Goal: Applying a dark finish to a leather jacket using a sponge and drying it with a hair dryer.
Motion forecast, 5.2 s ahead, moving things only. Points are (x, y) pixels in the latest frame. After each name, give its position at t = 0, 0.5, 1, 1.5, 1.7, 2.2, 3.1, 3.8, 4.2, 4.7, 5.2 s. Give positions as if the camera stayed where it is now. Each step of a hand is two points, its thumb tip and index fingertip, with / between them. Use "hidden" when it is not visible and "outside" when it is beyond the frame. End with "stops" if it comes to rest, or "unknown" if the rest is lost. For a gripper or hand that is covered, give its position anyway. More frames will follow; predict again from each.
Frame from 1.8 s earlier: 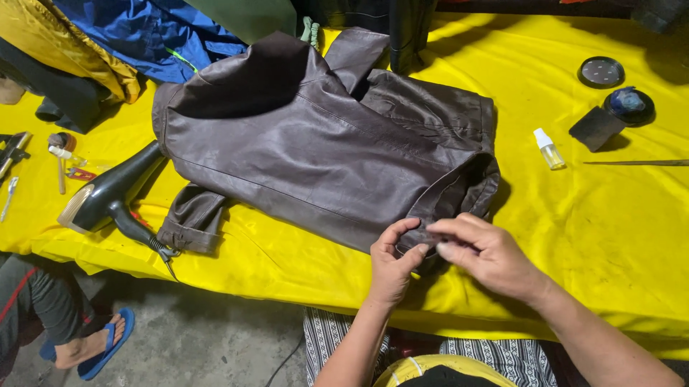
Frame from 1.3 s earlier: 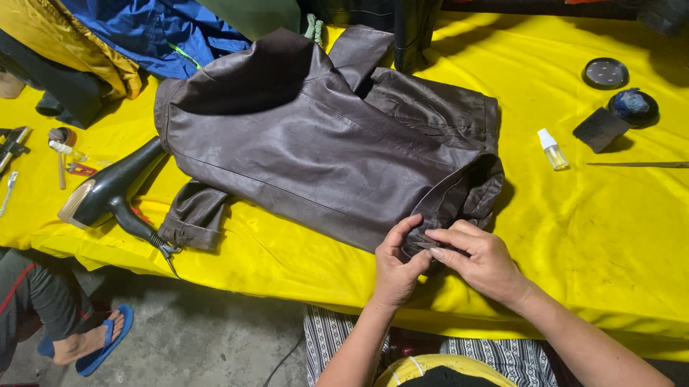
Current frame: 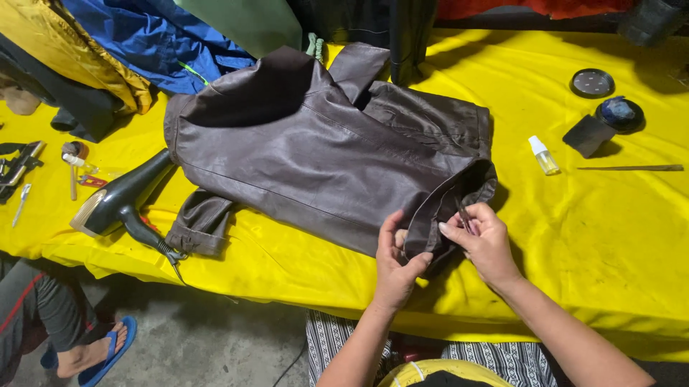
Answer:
pink-handled thread snips: (465, 218) (464, 197) (450, 172) (451, 181) (447, 180) (433, 198) (465, 175) (459, 159) (455, 180) (456, 180) (447, 185)
left hand: (432, 257)/(399, 212) (426, 197)/(430, 200) (403, 184)/(402, 180) (423, 207)/(417, 177) (426, 211)/(418, 180) (426, 208)/(415, 174) (426, 216)/(423, 178) (442, 216)/(441, 216) (438, 211)/(434, 208) (418, 192)/(409, 186) (429, 205)/(419, 176)
right hand: (443, 226)/(454, 216) (445, 212)/(448, 194) (427, 189)/(432, 179) (431, 200)/(431, 188) (446, 185)/(430, 171) (429, 208)/(422, 188) (449, 178)/(450, 172) (444, 165)/(436, 167) (436, 206)/(430, 184) (436, 203)/(432, 185) (440, 194)/(425, 173)

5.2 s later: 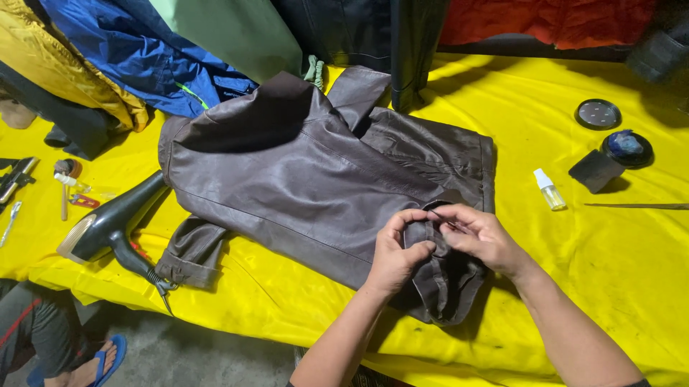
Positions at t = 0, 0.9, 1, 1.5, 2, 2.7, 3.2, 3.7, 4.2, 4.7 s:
pink-handled thread snips: (452, 225) (437, 236) (439, 231) (473, 212) (475, 201) (403, 185) (443, 210) (453, 207) (450, 209) (427, 236)
left hand: (433, 244)/(423, 212) (434, 252)/(422, 211) (434, 251)/(421, 210) (429, 241)/(423, 214) (429, 256)/(443, 237) (414, 218)/(423, 220) (408, 212)/(414, 221) (410, 217)/(407, 211) (424, 236)/(418, 212) (424, 245)/(416, 211)
right hand: (445, 235)/(429, 211) (438, 241)/(428, 229) (440, 238)/(431, 226) (457, 207)/(453, 205) (458, 200)/(452, 194) (395, 201)/(407, 196) (425, 222)/(427, 204) (435, 225)/(433, 210) (433, 224)/(431, 208) (427, 242)/(414, 222)

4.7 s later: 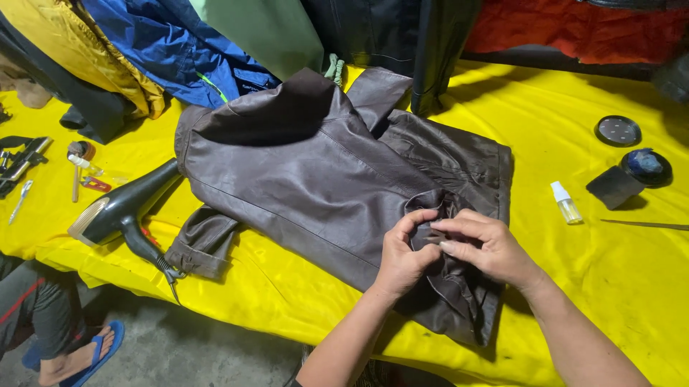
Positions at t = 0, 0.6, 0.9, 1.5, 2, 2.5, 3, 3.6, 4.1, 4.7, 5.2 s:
pink-handled thread snips: (445, 241) (445, 237) (462, 230) (473, 215) (473, 214) (482, 213) (485, 214) (479, 211) (475, 212) (469, 229) (444, 239)
left hand: (441, 250)/(434, 215) (444, 248)/(435, 211) (445, 253)/(438, 207) (441, 255)/(433, 204) (444, 252)/(451, 224) (415, 227)/(425, 224) (422, 223)/(422, 214) (421, 224)/(403, 194) (448, 247)/(453, 218) (444, 248)/(435, 211) (444, 253)/(430, 207)
right hand: (445, 246)/(433, 226) (447, 242)/(438, 230) (438, 243)/(440, 226) (456, 213)/(455, 194) (455, 212)/(448, 205) (464, 210)/(452, 199) (464, 211)/(457, 199) (453, 222)/(456, 206) (455, 227)/(458, 208) (455, 239)/(446, 204) (440, 247)/(433, 226)

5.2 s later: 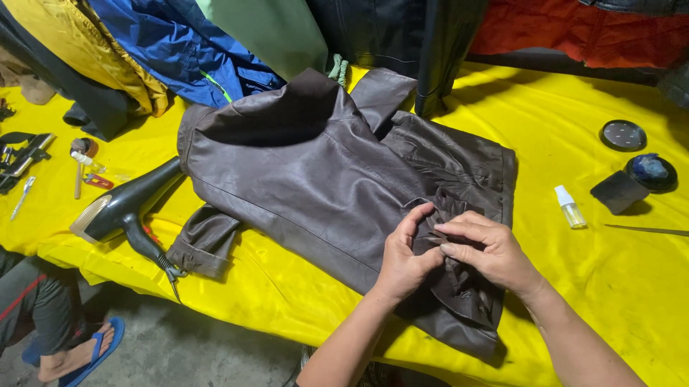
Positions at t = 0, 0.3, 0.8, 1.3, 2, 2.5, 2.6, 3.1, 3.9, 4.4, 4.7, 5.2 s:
pink-handled thread snips: (447, 241) (446, 240) (465, 234) (460, 231) (475, 221) (476, 219) (475, 219) (449, 244) (468, 236) (478, 221) (469, 227) (484, 222)
left hand: (446, 255)/(433, 208) (446, 252)/(432, 203) (446, 256)/(434, 205) (449, 257)/(436, 207) (438, 247)/(416, 194) (448, 253)/(449, 219) (448, 253)/(445, 217) (445, 258)/(440, 217) (448, 258)/(440, 211) (450, 262)/(433, 198) (428, 231)/(402, 192) (407, 220)/(412, 219)
right hand: (443, 249)/(436, 228) (443, 247)/(436, 230) (440, 251)/(443, 219) (439, 237)/(440, 227) (451, 240)/(453, 218) (457, 236)/(451, 215) (457, 238)/(451, 215) (447, 250)/(433, 231) (445, 249)/(445, 223) (454, 219)/(457, 211) (443, 241)/(448, 228) (455, 232)/(457, 218)

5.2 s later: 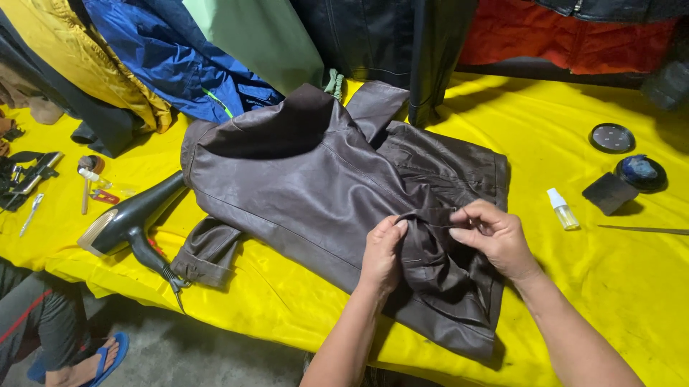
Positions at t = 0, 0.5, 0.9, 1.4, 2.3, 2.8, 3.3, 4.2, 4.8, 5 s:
pink-handled thread snips: (478, 224) (473, 195) (432, 189) (466, 220) (463, 223) (445, 244) (447, 244) (444, 252) (445, 248) (458, 239)
left hand: (404, 224)/(410, 223) (418, 226)/(424, 226) (434, 238)/(438, 233) (424, 228)/(431, 228) (437, 250)/(435, 221) (436, 257)/(432, 218) (441, 257)/(434, 218) (439, 265)/(429, 212) stops
right hand: (450, 234)/(452, 220) (456, 208)/(459, 197) (414, 200)/(414, 187) (446, 232)/(453, 220) (449, 242)/(445, 223) (437, 257)/(430, 231) (440, 255)/(436, 235) (440, 262)/(433, 242) (444, 256)/(435, 242) (448, 247)/(445, 231)

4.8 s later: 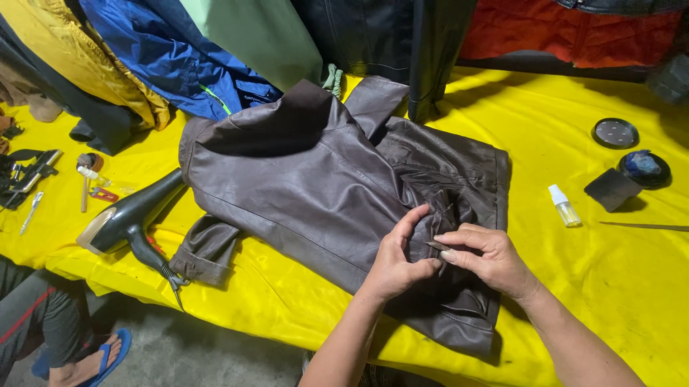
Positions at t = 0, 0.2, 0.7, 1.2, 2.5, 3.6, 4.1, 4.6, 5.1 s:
pink-handled thread snips: (444, 247) (456, 238) (481, 223) (458, 239) (440, 245) (445, 238) (452, 230) (457, 224) (455, 229)
left hand: (440, 267)/(428, 211) (440, 266)/(430, 209) (422, 229)/(424, 214) (424, 267)/(440, 227) (439, 258)/(432, 212) (427, 230)/(416, 232) (413, 223)/(418, 230) (413, 222)/(417, 228) (413, 241)/(429, 219)
right hand: (443, 255)/(433, 241) (447, 247)/(444, 230) (456, 222)/(458, 217) (438, 245)/(440, 235) (437, 251)/(433, 233) (429, 256)/(428, 231) (434, 242)/(434, 232) (436, 238)/(441, 225) (435, 246)/(438, 216)

